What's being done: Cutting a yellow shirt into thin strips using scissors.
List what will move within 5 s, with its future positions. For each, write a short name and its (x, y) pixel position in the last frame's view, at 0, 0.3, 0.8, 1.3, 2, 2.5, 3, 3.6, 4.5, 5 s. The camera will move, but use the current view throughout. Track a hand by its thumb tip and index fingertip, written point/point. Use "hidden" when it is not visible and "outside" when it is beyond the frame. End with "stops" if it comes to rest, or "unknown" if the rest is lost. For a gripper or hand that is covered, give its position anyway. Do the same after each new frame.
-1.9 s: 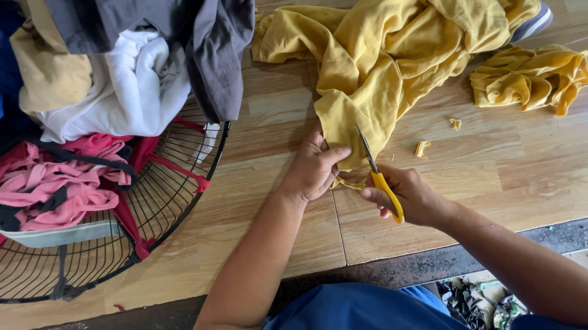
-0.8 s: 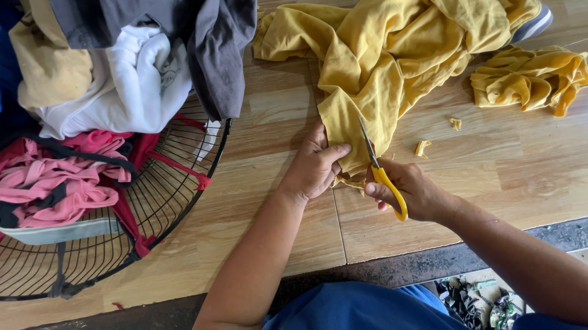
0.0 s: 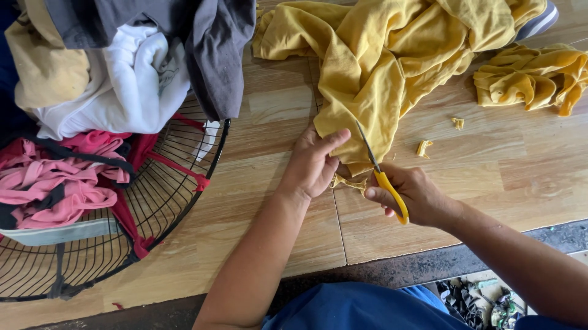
yellow-handled scissors: (380, 174) (378, 183) (378, 178) (375, 174) (374, 161) (376, 165) (371, 160) (368, 156) (373, 160) (369, 155)
left hand: (346, 136)/(338, 120) (350, 139)/(342, 124) (348, 145)/(339, 123) (353, 149)/(343, 125) (356, 156)/(349, 130) (351, 138)/(342, 121) (359, 141)/(344, 123) (352, 148)/(339, 123) (347, 135)/(340, 120) (336, 121)/(322, 104)
right hand: (367, 193)/(375, 192) (365, 203)/(373, 197) (363, 199)/(375, 193) (361, 199)/(372, 187) (358, 181)/(371, 176) (362, 188)/(376, 185) (356, 181)/(369, 175) (352, 176)/(365, 172) (358, 183)/(372, 179) (355, 178)/(371, 174)

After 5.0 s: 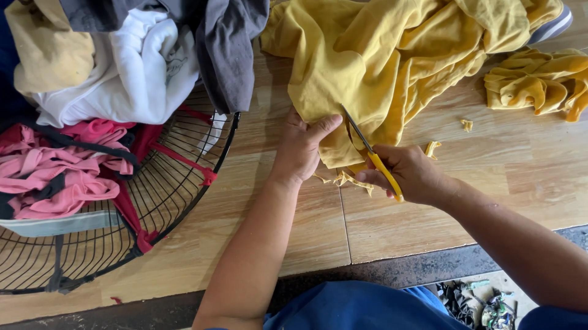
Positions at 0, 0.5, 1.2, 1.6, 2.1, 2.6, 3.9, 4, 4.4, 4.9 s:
yellow-handled scissors: (373, 156) (366, 148) (369, 143) (370, 150) (365, 142) (366, 146) (359, 137) (360, 136) (364, 154) (357, 144)
left hand: (342, 120)/(327, 104) (349, 126)/(331, 103) (351, 125)/(331, 102) (349, 127)/(338, 110) (335, 115)/(333, 104) (340, 133)/(330, 109) (338, 144)/(325, 108) (337, 143)/(324, 108) (334, 118)/(324, 105) (341, 118)/(319, 97)
right hand: (359, 178)/(374, 175) (349, 168)/(362, 162) (352, 160)/(368, 162) (353, 168)/(366, 167) (346, 160)/(357, 158) (348, 165)/(356, 159) (341, 159)/(357, 156) (342, 158)/(360, 156) (349, 176)/(364, 172) (344, 169)/(354, 160)

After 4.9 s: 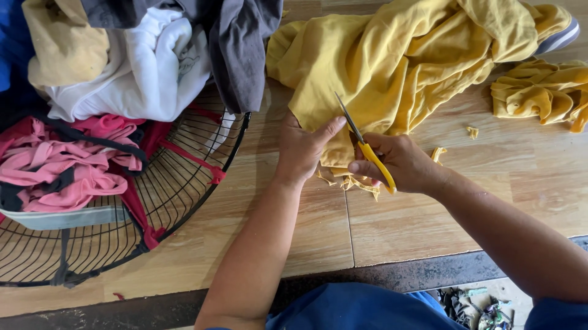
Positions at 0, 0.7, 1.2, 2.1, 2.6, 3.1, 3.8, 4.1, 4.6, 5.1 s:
yellow-handled scissors: (364, 147) (360, 144) (363, 136) (374, 157) (372, 150) (373, 148) (369, 141) (368, 140) (370, 142) (366, 136)
left hand: (350, 120)/(328, 99) (350, 127)/(330, 102) (348, 118)/(329, 97) (338, 129)/(324, 106) (337, 131)/(323, 105) (332, 119)/(318, 97) (337, 128)/(322, 104) (337, 126)/(322, 102) (320, 111)/(306, 95) (317, 106)/(300, 88)
right hand: (350, 171)/(360, 162) (347, 168)/(363, 164) (348, 158)/(363, 158) (363, 184)/(372, 172) (361, 179)/(367, 165) (363, 173)/(372, 163) (357, 170)/(366, 155) (358, 168)/(366, 153) (358, 172)/(370, 162) (357, 162)/(367, 151)

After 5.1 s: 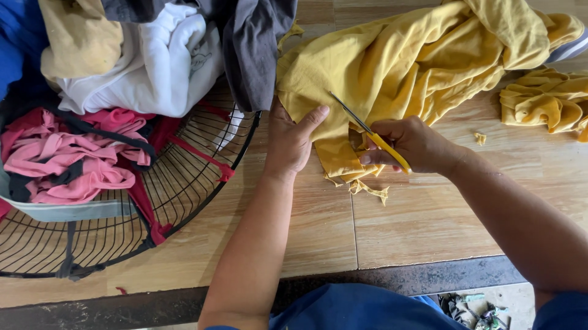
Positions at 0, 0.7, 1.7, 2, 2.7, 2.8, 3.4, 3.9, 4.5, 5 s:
yellow-handled scissors: (374, 137) (366, 133) (397, 99) (424, 77) (487, 26) (488, 36) (427, 34) (426, 25) (380, 33) (386, 131)
yellow shirt with striped trim: (417, 64) (417, 65) (412, 63) (406, 78) (389, 43) (373, 44) (366, 56) (369, 56) (358, 56) (371, 49)
left hand: (327, 105)/(310, 87) (335, 116)/(314, 93) (309, 111)/(302, 94) (328, 144)/(332, 113) (296, 111)/(298, 93) (302, 111)/(309, 95) (320, 115)/(329, 104) (305, 103)/(329, 99) (306, 104)/(327, 98) (301, 101)/(312, 98)
right hand: (364, 162)/(375, 152) (356, 162)/(360, 145) (382, 127)/(385, 105) unknown

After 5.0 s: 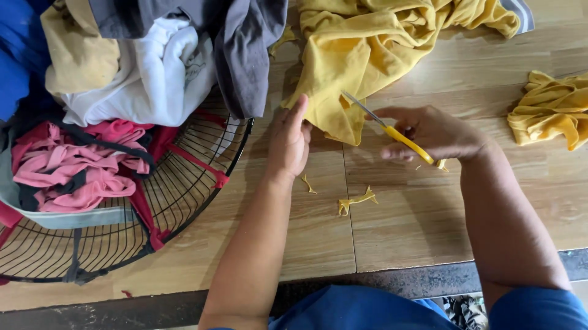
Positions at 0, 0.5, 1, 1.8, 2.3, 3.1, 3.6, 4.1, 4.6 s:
yellow-handled scissors: (390, 130) (387, 145) (380, 148) (379, 145) (374, 141) (363, 137) (365, 137) (365, 141) (374, 139)
left hand: (302, 102)/(313, 99) (313, 119)/(306, 92) (320, 111)/(313, 99) (311, 111)/(303, 91) (310, 123)/(309, 100) (319, 139)/(329, 120) (331, 127)/(319, 101) (314, 108)/(306, 89) (339, 123)/(325, 99)
right hand: (390, 161)/(368, 118) (388, 177)/(370, 147) (379, 177)/(369, 154) (381, 173)/(375, 159) (376, 167)/(377, 158) (356, 163)/(361, 154) (355, 163)/(364, 155) (356, 165)/(368, 159) (368, 167)/(374, 155)

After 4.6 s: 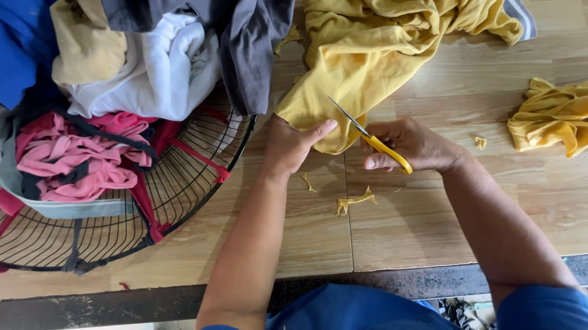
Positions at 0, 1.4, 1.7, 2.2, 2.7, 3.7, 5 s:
right hand: (364, 167)/(371, 155) (362, 166)/(366, 149) (364, 164)/(360, 143) (367, 166)/(376, 155) (356, 161)/(364, 148) (364, 165)/(373, 153) (358, 163)/(365, 147)

